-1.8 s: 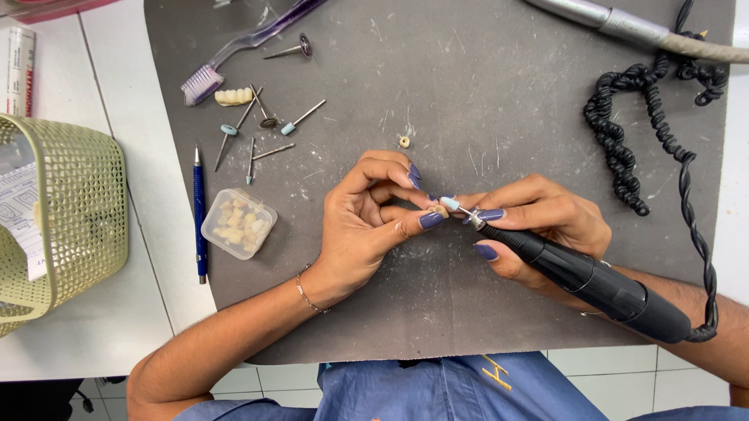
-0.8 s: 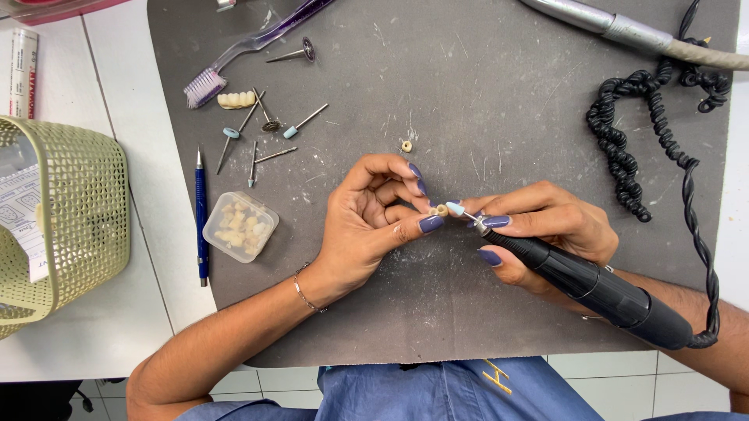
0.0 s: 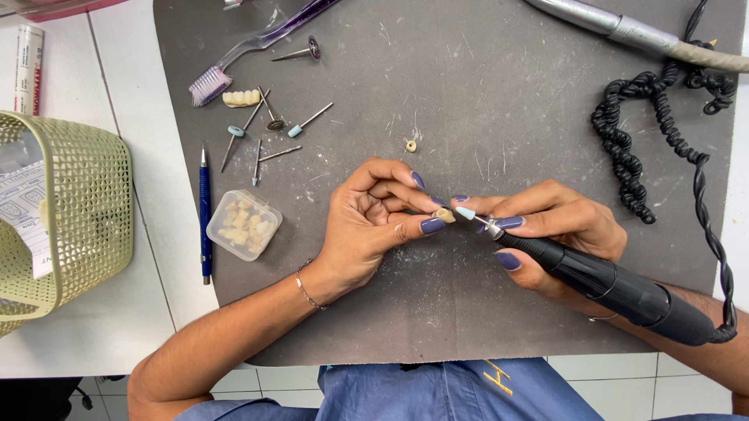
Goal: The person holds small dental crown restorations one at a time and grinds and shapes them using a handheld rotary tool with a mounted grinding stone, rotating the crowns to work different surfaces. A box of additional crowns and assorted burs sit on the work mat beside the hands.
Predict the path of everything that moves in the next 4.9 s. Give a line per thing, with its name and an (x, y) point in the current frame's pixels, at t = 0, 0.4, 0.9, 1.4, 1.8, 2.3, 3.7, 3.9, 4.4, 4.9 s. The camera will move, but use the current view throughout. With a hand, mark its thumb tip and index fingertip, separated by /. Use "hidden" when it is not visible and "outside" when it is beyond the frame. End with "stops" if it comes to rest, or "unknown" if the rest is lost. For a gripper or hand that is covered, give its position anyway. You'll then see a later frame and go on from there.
small ivory dental crown: (445, 215) (443, 216) (442, 217) (437, 187) (436, 181) hidden (409, 175) (416, 179) (419, 197) (433, 230)
black corded rotary tool: (591, 276) (583, 281) (579, 282) (604, 221) (606, 222) (535, 128) (504, 185) (509, 190) (508, 220) (520, 238)
left hand: (427, 224)/(412, 181) (428, 222)/(412, 192) (427, 222)/(405, 197) (429, 195)/(433, 163) (492, 228)/(515, 199) (517, 211)/(531, 175) (400, 170)/(408, 157) (401, 181)/(412, 164) (406, 203)/(408, 167) (417, 228)/(405, 199)
right hand: (504, 258)/(516, 226) (489, 265)/(503, 233) (482, 261)/(498, 232) (526, 193)/(537, 171) (570, 220)/(541, 203) (526, 139)/(386, 144) (471, 189)/(482, 167) (479, 198)/(484, 180) (481, 234)/(447, 170) (485, 250)/(445, 203)

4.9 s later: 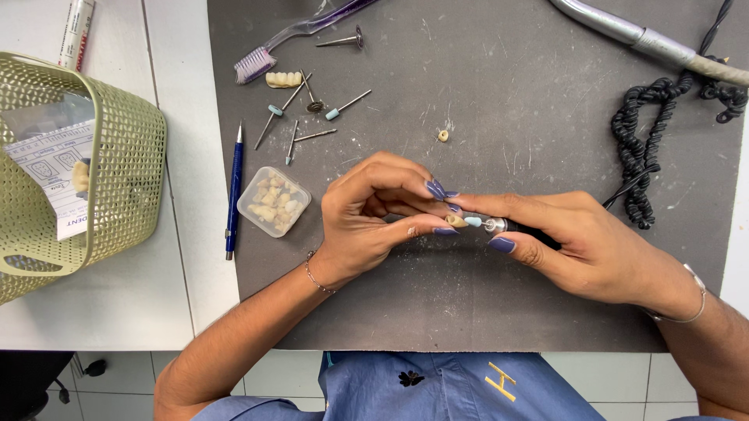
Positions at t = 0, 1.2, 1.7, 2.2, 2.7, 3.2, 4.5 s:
left hand: (436, 220)/(428, 190) (439, 223)/(424, 198) (437, 216)/(422, 187) (438, 218)/(423, 192) (436, 220)/(419, 197) (440, 223)/(424, 200) (440, 221)/(406, 197)

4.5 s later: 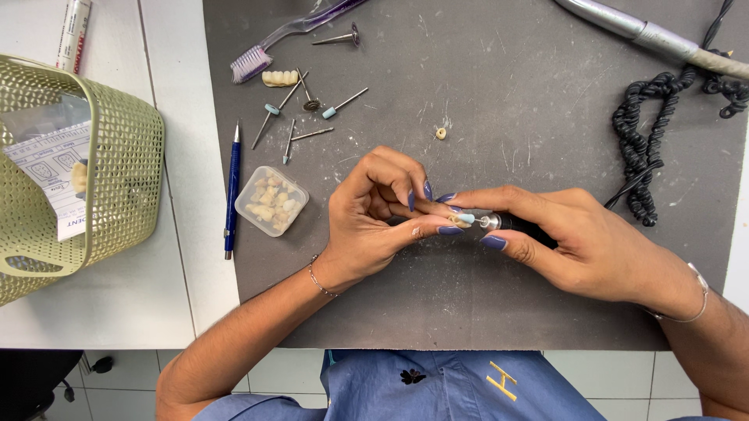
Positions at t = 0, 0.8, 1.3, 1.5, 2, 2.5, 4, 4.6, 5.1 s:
small ivory dental crown: (456, 219) (456, 216) (452, 215) (447, 208) (449, 213) (447, 213) (437, 184) (441, 195) (442, 198)
left hand: (439, 219)/(405, 195) (439, 216)/(401, 203) (436, 217)/(401, 206) (426, 206)/(392, 195) (429, 212)/(394, 201) (431, 213)/(395, 202) (426, 189)/(434, 170) (427, 201)/(437, 162) (427, 208)/(424, 148)
right hand: (494, 243)/(460, 199) (494, 240)/(454, 193) (490, 243)/(455, 196) (496, 237)/(455, 186) (492, 243)/(455, 195) (491, 244)/(451, 195) (494, 228)/(466, 169) (486, 237)/(455, 178) (484, 239)/(451, 187)

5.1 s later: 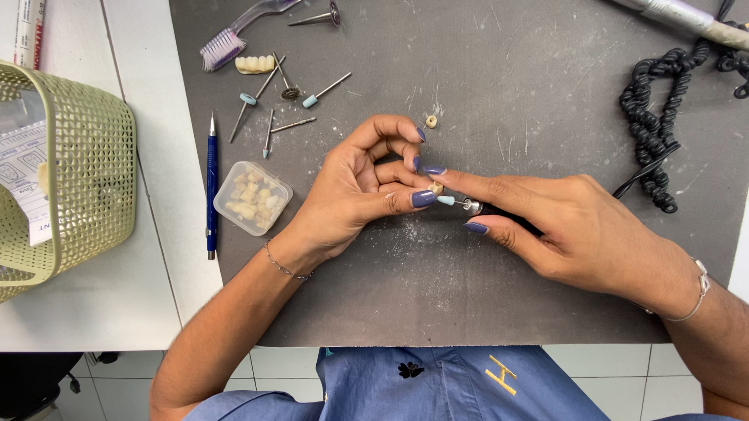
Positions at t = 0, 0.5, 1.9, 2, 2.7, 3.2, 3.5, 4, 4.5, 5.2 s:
left hand: (420, 199)/(416, 136) (423, 203)/(419, 142) (420, 205)/(411, 148) (421, 205)/(412, 149) (421, 207)/(410, 152) (419, 206)/(409, 151) (421, 207)/(409, 151) (420, 206)/(409, 148) (416, 197)/(409, 141) (419, 203)/(413, 145)
right hand: (480, 230)/(445, 177) (477, 230)/(441, 182) (480, 229)/(438, 183) (481, 226)/(438, 179) (475, 230)/(435, 180) (471, 229)/(432, 179) (475, 228)/(434, 179) (482, 227)/(435, 180) (482, 225)/(440, 160) (480, 232)/(436, 184)

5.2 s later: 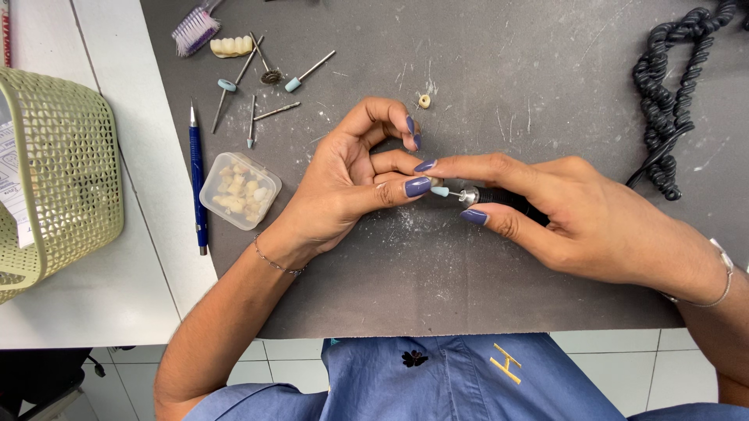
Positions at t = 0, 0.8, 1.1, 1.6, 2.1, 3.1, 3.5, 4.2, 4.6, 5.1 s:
small ivory dental crown: (434, 181) (427, 163) (427, 164) (443, 175) stops
black corded rotary tool: (521, 206) (530, 192) (531, 193) (534, 198) (533, 195) (532, 193) (532, 195) (528, 199) (530, 193) (531, 193)
left hand: (417, 189)/(409, 128) (414, 179)/(406, 133) (418, 184)/(400, 140) (432, 191)/(405, 114) (434, 190)/(408, 115) (437, 187)/(405, 120) (437, 188)/(402, 117) (435, 189)/(402, 123) stops
right hand: (482, 217)/(434, 168) (490, 200)/(453, 144) (490, 202)/(452, 144) (485, 211)/(453, 157) (489, 206)/(455, 151) (485, 202)/(452, 148) (485, 205)/(452, 148) (481, 209)/(450, 155) (485, 200)/(452, 153) (488, 202)/(451, 153)

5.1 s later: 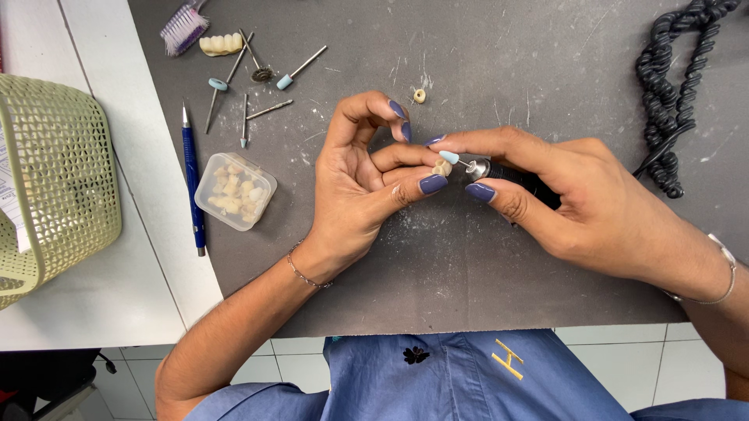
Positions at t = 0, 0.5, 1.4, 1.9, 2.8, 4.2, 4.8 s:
small ivory dental crown: (441, 168) (443, 170) (434, 165) (436, 166) (440, 172) (433, 162) (426, 167)
black corded rotary tool: (531, 187) (532, 188) (533, 190) (532, 192) (528, 190) (536, 184) (544, 176)
left hand: (433, 183)/(397, 121) (430, 184)/(394, 119) (422, 175)/(384, 115) (423, 177)/(386, 118) (429, 184)/(394, 121) (420, 171)/(392, 116) (410, 162)/(412, 132)
right hand: (488, 196)/(450, 147) (488, 196)/(447, 148) (490, 202)/(444, 142) (489, 205)/(443, 145) (478, 198)/(443, 148) (491, 194)/(466, 107) (499, 172)/(478, 106)

